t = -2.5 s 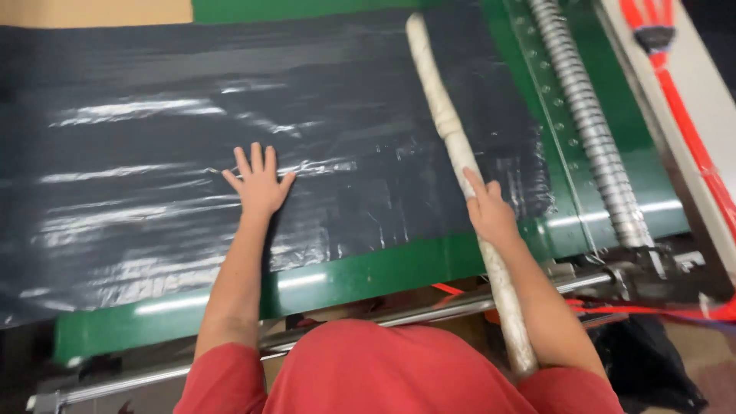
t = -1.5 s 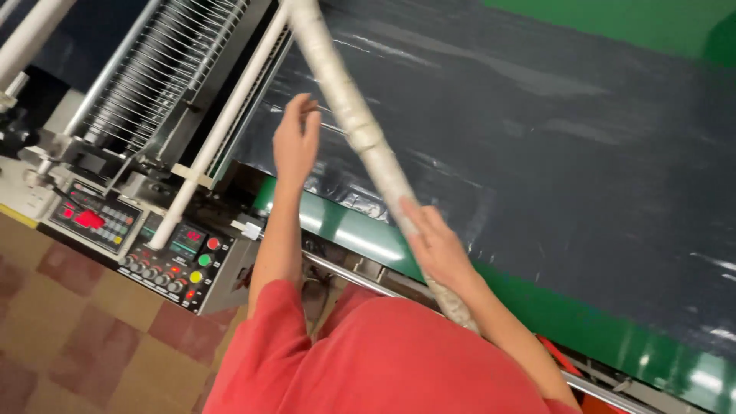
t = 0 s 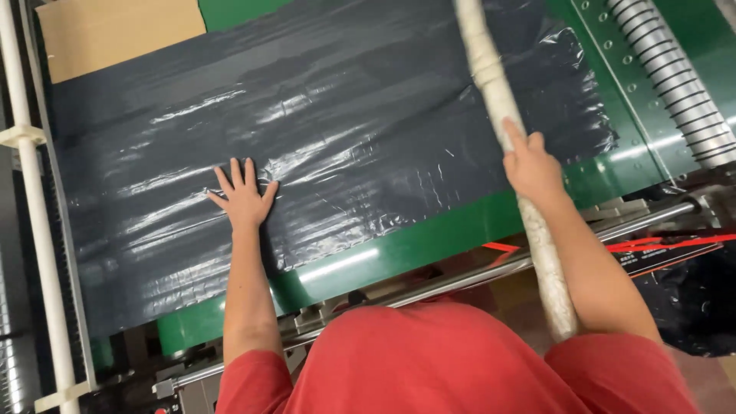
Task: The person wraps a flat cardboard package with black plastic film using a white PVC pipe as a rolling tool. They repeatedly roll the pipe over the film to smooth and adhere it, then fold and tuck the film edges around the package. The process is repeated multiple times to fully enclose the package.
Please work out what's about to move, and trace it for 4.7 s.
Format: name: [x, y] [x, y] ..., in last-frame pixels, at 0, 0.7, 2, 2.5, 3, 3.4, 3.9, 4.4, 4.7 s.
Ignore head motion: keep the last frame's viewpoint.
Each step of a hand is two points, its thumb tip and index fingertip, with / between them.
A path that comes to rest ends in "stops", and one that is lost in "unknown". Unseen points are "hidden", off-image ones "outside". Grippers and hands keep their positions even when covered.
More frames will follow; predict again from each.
white wrapped pipe: [514, 144] [163, 299] [420, 114] [182, 283] [549, 141] [480, 137] [534, 144] [268, 200] [569, 149]
black plastic film: [322, 155] [310, 163] [303, 164] [319, 167] [274, 151] [286, 151] [292, 147] [321, 143] [318, 142]
left hand: [275, 182]/[249, 161] [58, 298]/[34, 282] [226, 184]/[204, 160] [78, 289]/[54, 259] [248, 162]/[223, 151] [285, 163]/[258, 147] [286, 163]/[257, 145] [146, 194]/[130, 187] [274, 167]/[249, 149]
right hand: [509, 156]/[509, 125] [247, 313]/[205, 304] [440, 157]/[431, 117] [262, 303]/[221, 289] [549, 168]/[549, 132] [493, 195]/[494, 165] [528, 163]/[526, 123] [324, 241]/[293, 220] [564, 182]/[565, 144]

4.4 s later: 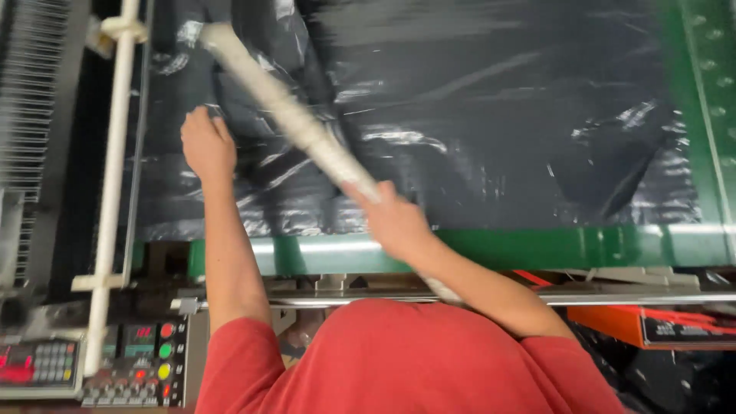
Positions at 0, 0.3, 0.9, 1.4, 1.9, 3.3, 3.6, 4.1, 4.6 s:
white wrapped pipe: [333, 159] [641, 203] [616, 181] [270, 167] [594, 192] [369, 150] [504, 161] [589, 157] [619, 165]
black plastic film: [403, 121] [398, 118] [388, 125] [394, 136] [368, 99] [395, 125] [335, 117] [370, 119] [390, 135]
left hand: [214, 118]/[202, 107] [338, 131]/[320, 106] [377, 145]/[359, 115] [182, 133]/[193, 133] [304, 103]/[284, 89] [142, 135]/[179, 128] [312, 116]/[291, 95] [391, 191]/[378, 149] [404, 226]/[395, 187]
right hand: [372, 215]/[350, 186] [624, 234]/[639, 196] [603, 209]/[613, 177] [332, 227]/[306, 200] [580, 221]/[596, 179] [420, 217]/[390, 183] [497, 194]/[492, 160] [576, 228]/[584, 187] [598, 218]/[615, 179]

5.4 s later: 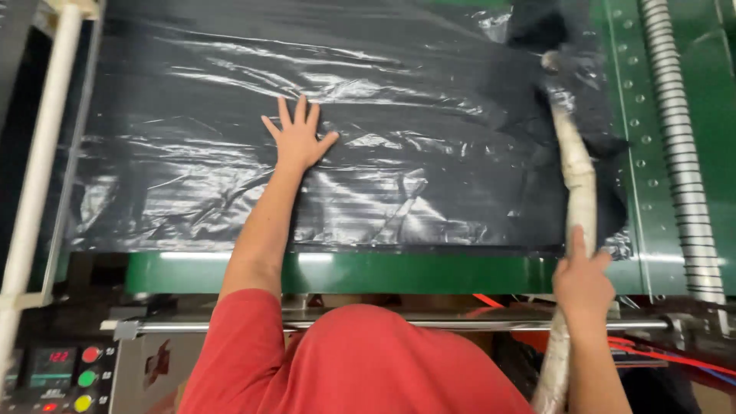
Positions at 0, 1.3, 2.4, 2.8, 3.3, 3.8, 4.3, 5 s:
white wrapped pipe: [581, 219] [249, 181] [336, 209] [305, 265] [367, 262] [373, 267] stops
black plastic film: [351, 127] [391, 153] [391, 153] [391, 153] [391, 153] [341, 120] [341, 137] [361, 119]
left hand: [337, 132]/[316, 103] [87, 115]/[105, 113] [377, 183]/[335, 165] [333, 266]/[301, 246] [337, 293]/[340, 310] [416, 219]/[422, 207] [385, 210]/[388, 181] [360, 203]/[365, 198]
right hand: [565, 260]/[579, 229] [308, 240]/[272, 212] [615, 371]/[624, 374] [572, 339]/[565, 320] [499, 269]/[490, 245] [480, 139]/[485, 139] [594, 181]/[604, 174] [569, 92]/[595, 79]

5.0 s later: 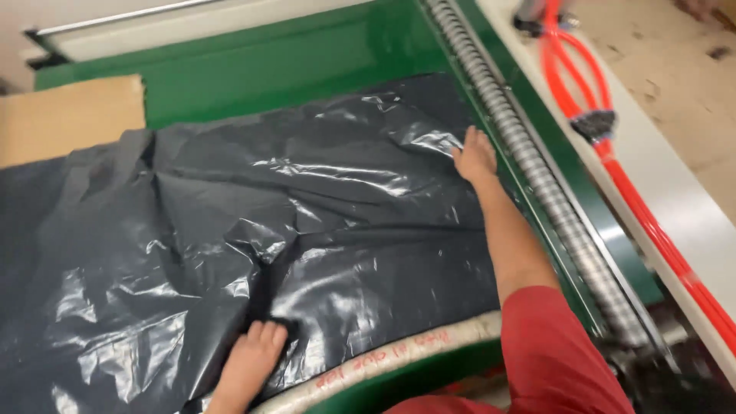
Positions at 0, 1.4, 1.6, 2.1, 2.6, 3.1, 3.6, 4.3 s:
white wrapped pipe: [339, 378] [339, 378] [339, 378] [339, 378] [339, 378] [338, 409] [302, 306] [237, 278]
black plastic film: [259, 247] [278, 267] [280, 256] [264, 252] [234, 330] [258, 320] [232, 315] [201, 313]
left hand: [273, 346]/[276, 338] [238, 252]/[214, 238] [174, 228]/[134, 218] [155, 186]/[128, 177] [27, 358]/outside outside [124, 321]/[111, 313] [70, 299]/[27, 296]
right hand: [452, 149]/[472, 128] [421, 134]/[432, 126] [361, 174]/[362, 140] [389, 127]/[398, 103] [348, 249]/[344, 244] [367, 411]/[343, 410] [313, 386]/[299, 329] [226, 328]/[198, 292]

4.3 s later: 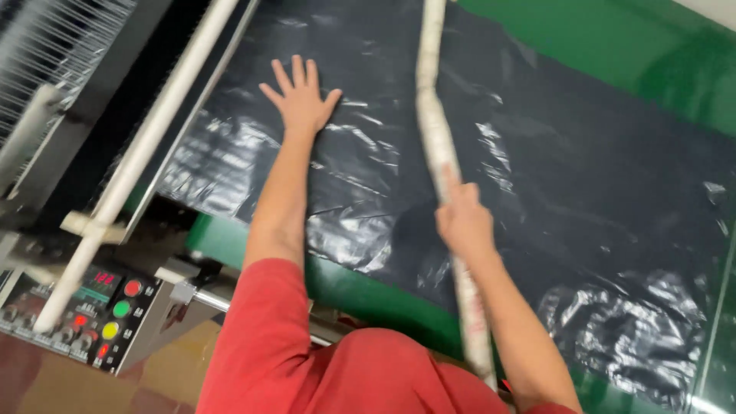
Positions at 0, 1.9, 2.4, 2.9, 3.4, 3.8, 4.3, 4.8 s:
white wrapped pipe: [444, 173] [547, 329] [453, 245] [318, 239] [643, 354] [691, 361] [666, 329] [478, 262]
black plastic film: [443, 184] [336, 279] [336, 279] [336, 279] [482, 194] [481, 204] [521, 216] [498, 268]
left hand: [339, 89]/[308, 61] [213, 292]/[203, 281] [161, 305]/[145, 297] [157, 249]/[162, 248] [392, 148]/[378, 118] [431, 204]/[429, 165] [437, 284]/[446, 236] [347, 219]/[351, 206]
right hand: [445, 209]/[448, 165] [535, 350]/[549, 298] [483, 314]/[489, 281] [372, 309]/[361, 266] [620, 362]/[637, 339] [650, 384]/[674, 362] [643, 338]/[663, 321] [492, 363]/[498, 323]

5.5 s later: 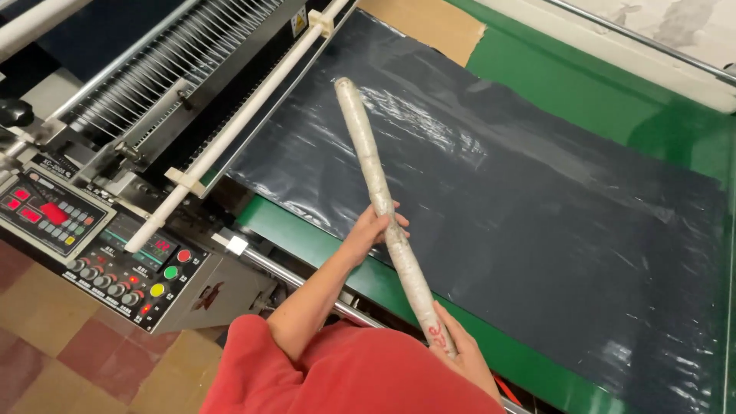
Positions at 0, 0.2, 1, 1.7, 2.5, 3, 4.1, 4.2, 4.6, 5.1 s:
white wrapped pipe: [391, 230] [385, 228] [407, 212] [358, 196] [430, 217] [680, 375] [503, 238] [434, 210] [275, 179] [466, 318]
black plastic film: hidden hidden hidden hidden [398, 136] [449, 181] [476, 207] [476, 207] [476, 207] [461, 187]
left hand: [392, 213]/[398, 205] [389, 214]/[392, 207] [346, 204]/[357, 202] [347, 216]/[339, 176] [340, 118]/[343, 112] [491, 264]/[500, 230] [449, 221]/[449, 201] [390, 169]/[383, 149] [249, 107]/[239, 91] [368, 124]/[361, 107]
right hand: [432, 339]/[435, 301] [424, 335]/[426, 299] [415, 305]/[428, 272] [383, 274]/[384, 239] [434, 255]/[441, 225] [661, 390]/[687, 368] [507, 296]/[518, 267] [450, 281]/[453, 250] [323, 252]/[312, 220] [466, 271]/[466, 266]

